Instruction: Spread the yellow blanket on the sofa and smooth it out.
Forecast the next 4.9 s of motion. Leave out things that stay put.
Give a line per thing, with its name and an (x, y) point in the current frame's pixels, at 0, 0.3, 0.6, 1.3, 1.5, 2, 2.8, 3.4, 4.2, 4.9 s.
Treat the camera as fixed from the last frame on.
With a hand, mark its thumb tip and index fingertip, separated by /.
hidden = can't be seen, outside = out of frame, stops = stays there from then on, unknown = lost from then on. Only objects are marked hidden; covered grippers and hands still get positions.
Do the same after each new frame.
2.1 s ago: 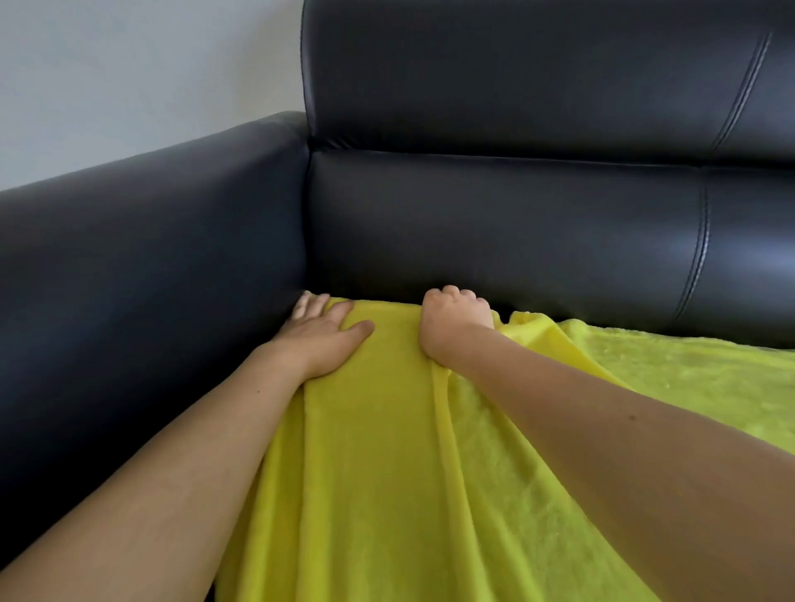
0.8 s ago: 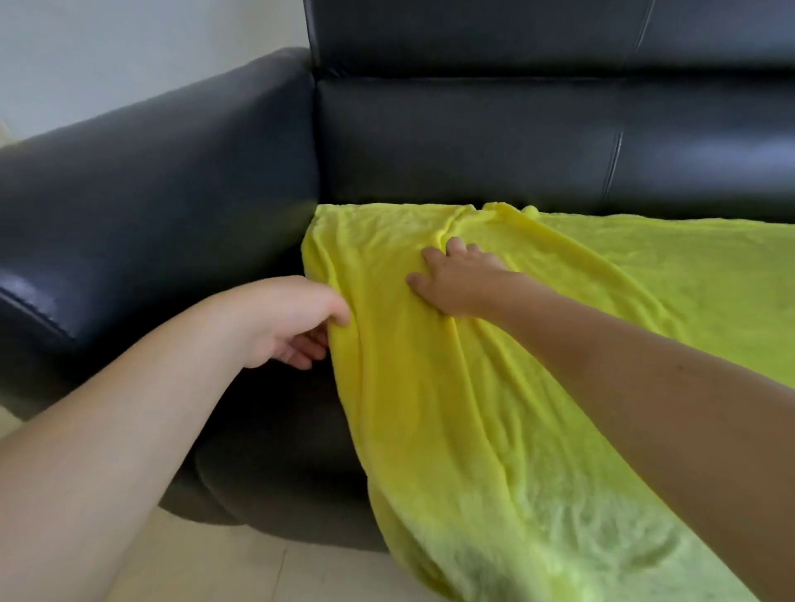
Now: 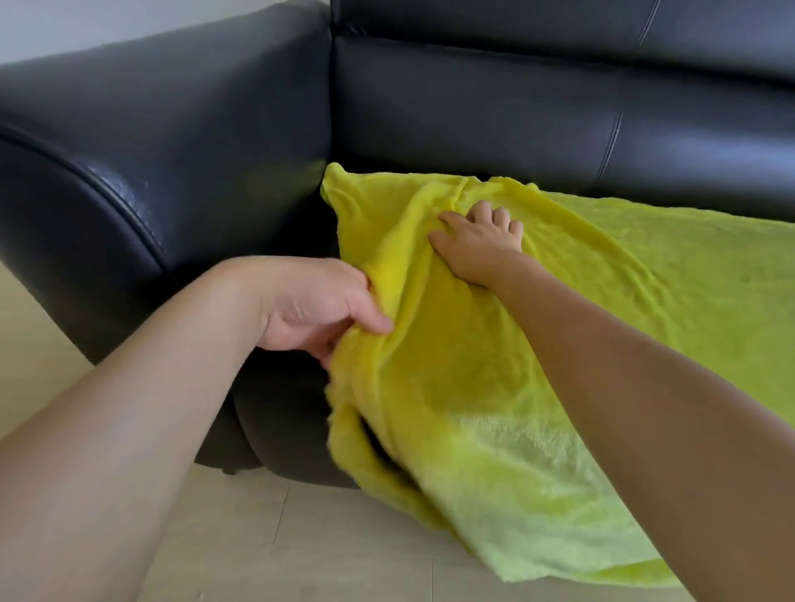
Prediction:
yellow fleece blanket: (509, 366) (484, 371) (480, 368) (484, 359) (485, 352) (479, 341) (467, 320) (478, 302) (451, 285) (459, 307)
left hand: (396, 332)/(417, 325) (308, 281)/(297, 240) (324, 267)/(317, 262) (324, 253)/(310, 236) (352, 237)/(340, 195) (331, 221)/(327, 229) (412, 228)/(374, 201) (363, 168)/(360, 162) (388, 178)/(365, 167) (389, 234)/(355, 210)
right hand: (433, 229)/(444, 213) (434, 228)/(444, 211) (435, 227)/(445, 213) (435, 226)/(444, 213) (437, 226)/(445, 213) (437, 230)/(443, 217) (434, 220)/(444, 198) (443, 197)/(452, 193) (426, 196)/(429, 184) (433, 184)/(439, 174)

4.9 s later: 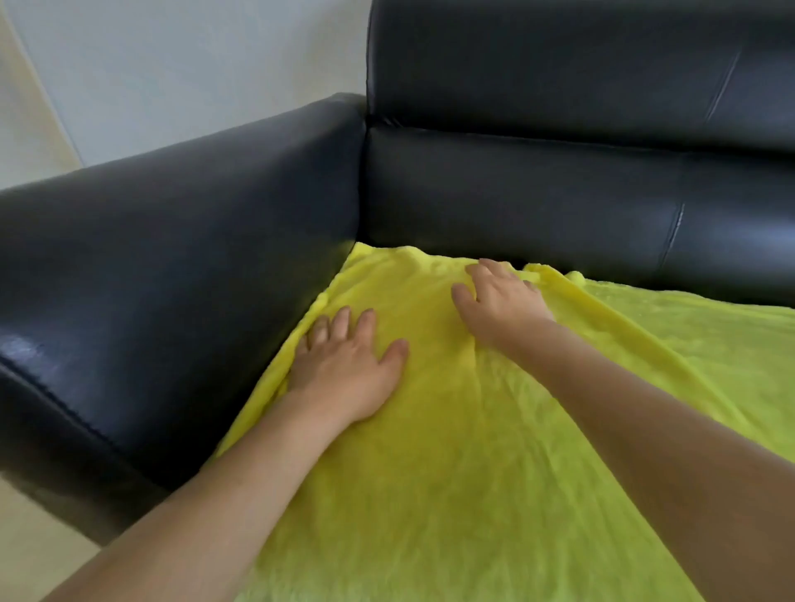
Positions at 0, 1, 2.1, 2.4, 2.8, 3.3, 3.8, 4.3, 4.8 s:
yellow fleece blanket: (484, 428) (504, 478) (499, 502) (494, 504) (504, 484) (496, 421) (493, 379) (487, 376) (504, 381)
left hand: (404, 338)/(371, 304) (312, 384)/(320, 352) (383, 449)/(335, 388) (370, 421)/(320, 370) (362, 338)/(341, 322) (379, 281)/(358, 278) (407, 267)/(383, 252) (412, 266)/(386, 251) (434, 261)/(421, 251)
right hand: (458, 281)/(468, 266) (437, 386)/(437, 339) (442, 416)/(440, 344) (420, 375)/(427, 312) (423, 387)/(442, 332) (470, 284)/(461, 258) (447, 267)/(446, 258) (464, 278)/(471, 265) (491, 256)/(490, 240)

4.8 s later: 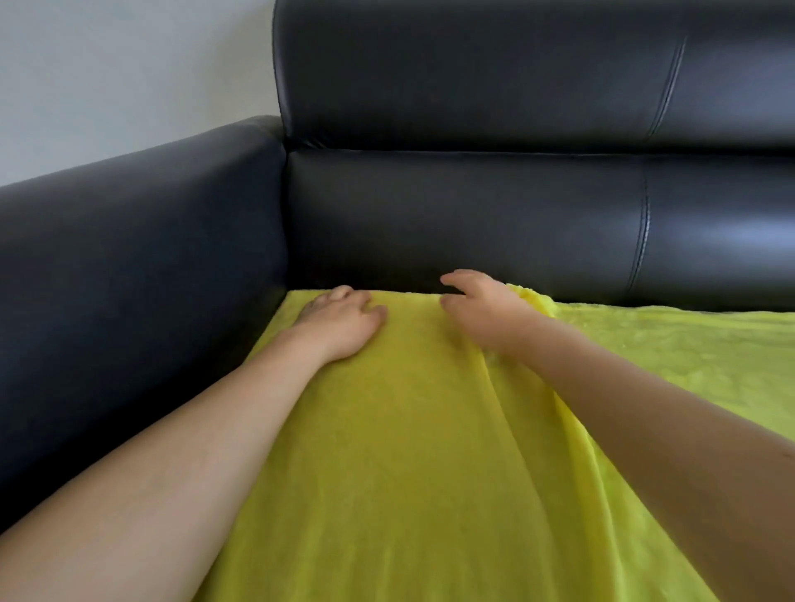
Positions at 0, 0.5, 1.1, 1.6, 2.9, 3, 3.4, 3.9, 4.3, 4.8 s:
yellow fleece blanket: (478, 441) (511, 444) (522, 446) (523, 443) (515, 456) (506, 456) (499, 477) outside outside outside
left hand: (380, 302)/(367, 290) (455, 318)/(436, 298) (460, 324)/(440, 300) (461, 323)/(441, 299) (390, 286)/(378, 276) (358, 303)/(340, 293) (345, 313)/(332, 302) (284, 438)/(260, 390) (251, 481)/(239, 438) (349, 521)/(321, 429)
right hand: (445, 292)/(443, 271) (539, 314)/(544, 300) (540, 315)/(556, 285) (590, 307)/(609, 309) (496, 342)/(499, 315) (497, 343)/(500, 316) (503, 341)/(505, 318) (439, 436)/(456, 375) (440, 441)/(455, 378) (500, 456)/(505, 396)

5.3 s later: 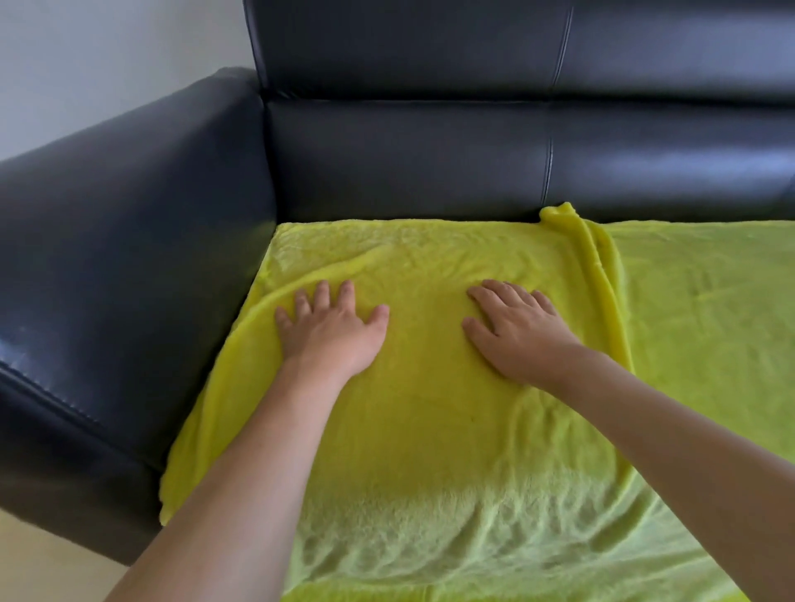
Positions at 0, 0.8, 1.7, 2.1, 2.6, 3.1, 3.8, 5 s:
yellow fleece blanket: (484, 403) (467, 375) (495, 361) (523, 366) (544, 383) (603, 389) (629, 376) (603, 323)
left hand: (381, 301)/(344, 277) (344, 238)/(314, 231) (394, 232)/(390, 218) (439, 274)/(426, 253) (483, 293)/(460, 266) (592, 338)/(561, 291) (609, 311)/(572, 272) (580, 242)/(551, 228)
right hand: (466, 315)/(469, 287) (423, 285)/(431, 257) (447, 270)/(448, 245) (522, 300)/(518, 271) (578, 303)/(575, 275) (649, 316)/(647, 288) (687, 301)/(684, 281) (634, 231)/(623, 229)

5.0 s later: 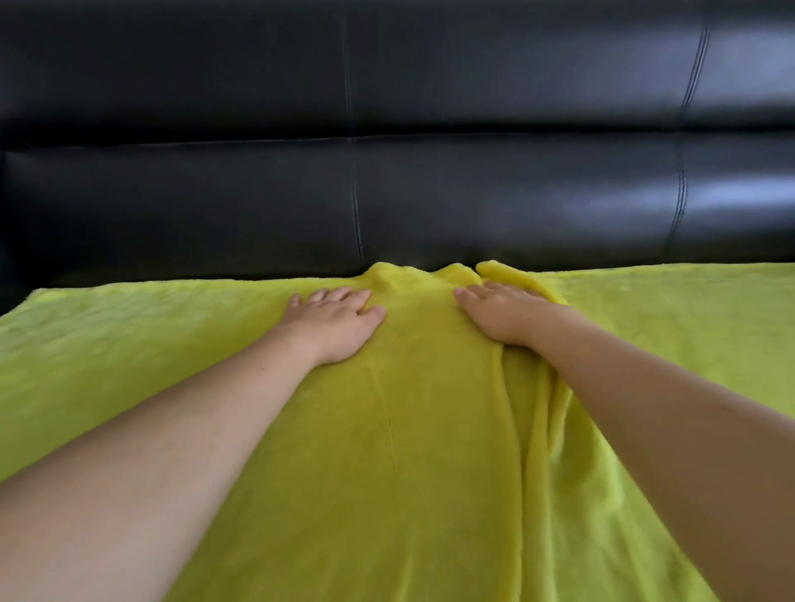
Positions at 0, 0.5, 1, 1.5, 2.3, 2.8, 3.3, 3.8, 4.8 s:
yellow fleece blanket: (429, 410) (424, 404) (420, 399) (469, 423) (546, 579) (568, 582) (542, 488) (529, 403) (560, 395)
left hand: (380, 305)/(367, 285) (381, 306)/(368, 285) (386, 291)/(372, 278) (451, 301)/(435, 287) (522, 433)/(477, 374) (525, 443)/(475, 374) (510, 324)/(475, 294) (507, 305)/(473, 286) (549, 283)/(539, 271)
right hand: (456, 288)/(468, 282) (424, 290)/(430, 279) (462, 278)/(472, 260) (541, 328)/(552, 296) (620, 515)/(622, 411) (690, 474)/(688, 381) (626, 357)/(617, 314) (609, 303)/(615, 291) (645, 261)/(637, 243)

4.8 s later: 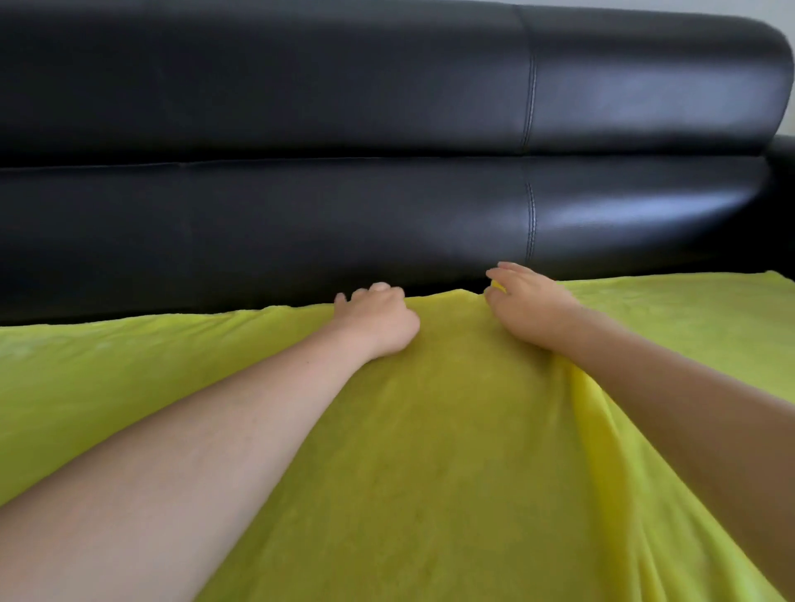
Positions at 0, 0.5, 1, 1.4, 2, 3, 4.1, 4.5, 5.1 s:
yellow fleece blanket: (416, 428) (454, 418) (471, 419) (481, 416) (495, 413) (509, 418) (577, 547) (599, 580) (587, 591)
left hand: (397, 311)/(398, 297) (484, 317)/(467, 294) (483, 316)/(471, 293) (494, 311)/(490, 298) (501, 318)/(493, 297) (497, 309)/(464, 293) (567, 383)/(529, 356) (559, 406)/(524, 361) (559, 405)/(523, 360)
right hand: (489, 284)/(488, 266) (555, 303)/(559, 293) (527, 299)/(523, 287) (577, 292)/(581, 294) (555, 299)/(544, 295) (569, 298)/(574, 289) (658, 442)/(641, 387) (758, 506)/(727, 426) (724, 506)/(695, 422)

